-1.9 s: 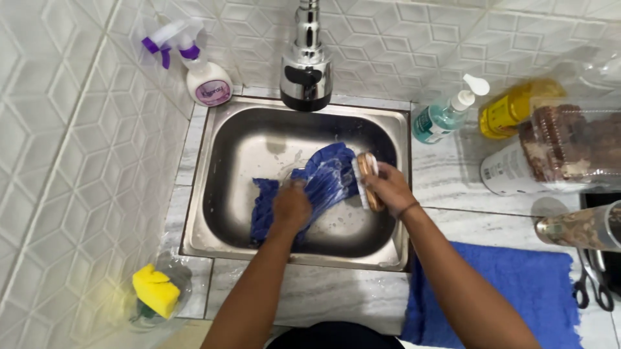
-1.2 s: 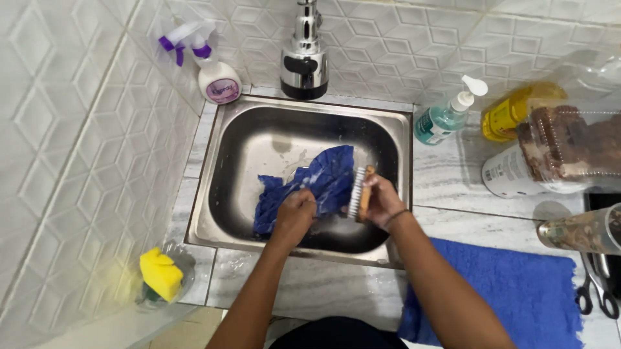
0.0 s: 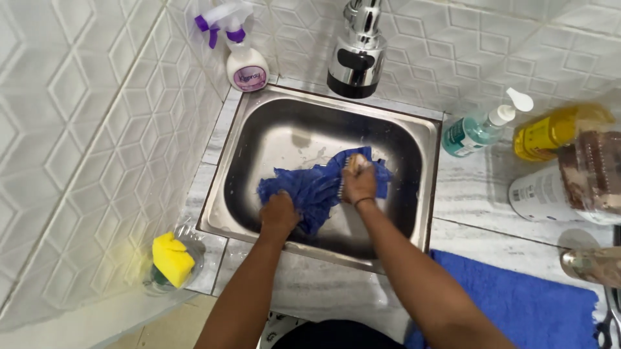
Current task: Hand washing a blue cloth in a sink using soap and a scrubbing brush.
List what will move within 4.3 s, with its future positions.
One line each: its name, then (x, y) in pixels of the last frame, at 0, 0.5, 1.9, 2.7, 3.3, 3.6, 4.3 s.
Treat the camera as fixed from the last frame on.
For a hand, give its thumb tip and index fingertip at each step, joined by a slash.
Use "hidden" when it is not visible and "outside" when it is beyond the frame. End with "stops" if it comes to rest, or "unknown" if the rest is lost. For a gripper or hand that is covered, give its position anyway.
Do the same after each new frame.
wet blue cloth: (320, 184) (323, 182) (322, 183) (327, 169) (309, 183) (306, 181) (295, 200)
wooden scrubbing brush: (352, 175) (369, 166) (366, 187) (374, 162) (353, 169) (288, 185) (322, 185)
left hand: (299, 208)/(284, 199) (279, 188)/(284, 187) (330, 203)/(329, 189) (313, 146)/(328, 139) (278, 202)/(274, 196) (248, 200)/(249, 193) (233, 209)/(234, 199)
right hand: (342, 169)/(356, 165) (363, 162)/(367, 160) (353, 199)/(363, 190) (381, 152)/(373, 144) (363, 154)/(354, 155) (282, 187)/(275, 180) (317, 184)/(314, 181)

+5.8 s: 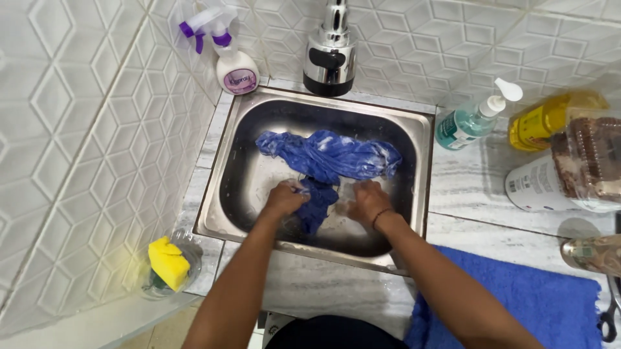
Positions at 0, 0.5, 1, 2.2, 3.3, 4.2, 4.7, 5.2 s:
wet blue cloth: (316, 202) (306, 169) (299, 163) (313, 162) (315, 157) (314, 166) (308, 191) (304, 193)
wooden scrubbing brush: (349, 208) (355, 218) (355, 218) (357, 187) (342, 182) (340, 179) (348, 189) (344, 176)
left hand: (306, 197)/(299, 190) (269, 148)/(257, 124) (237, 153)/(209, 120) (270, 184)/(273, 175) (296, 169)/(295, 167) (296, 164)/(294, 161) (285, 194)/(281, 195) (277, 186)/(277, 184)
right hand: (341, 209)/(353, 187) (342, 160)/(342, 163) (363, 164)/(365, 154) (343, 183)/(346, 173) (332, 177)/(335, 175) (342, 189)/(343, 167) (355, 205)/(355, 188) (344, 189)/(341, 170)

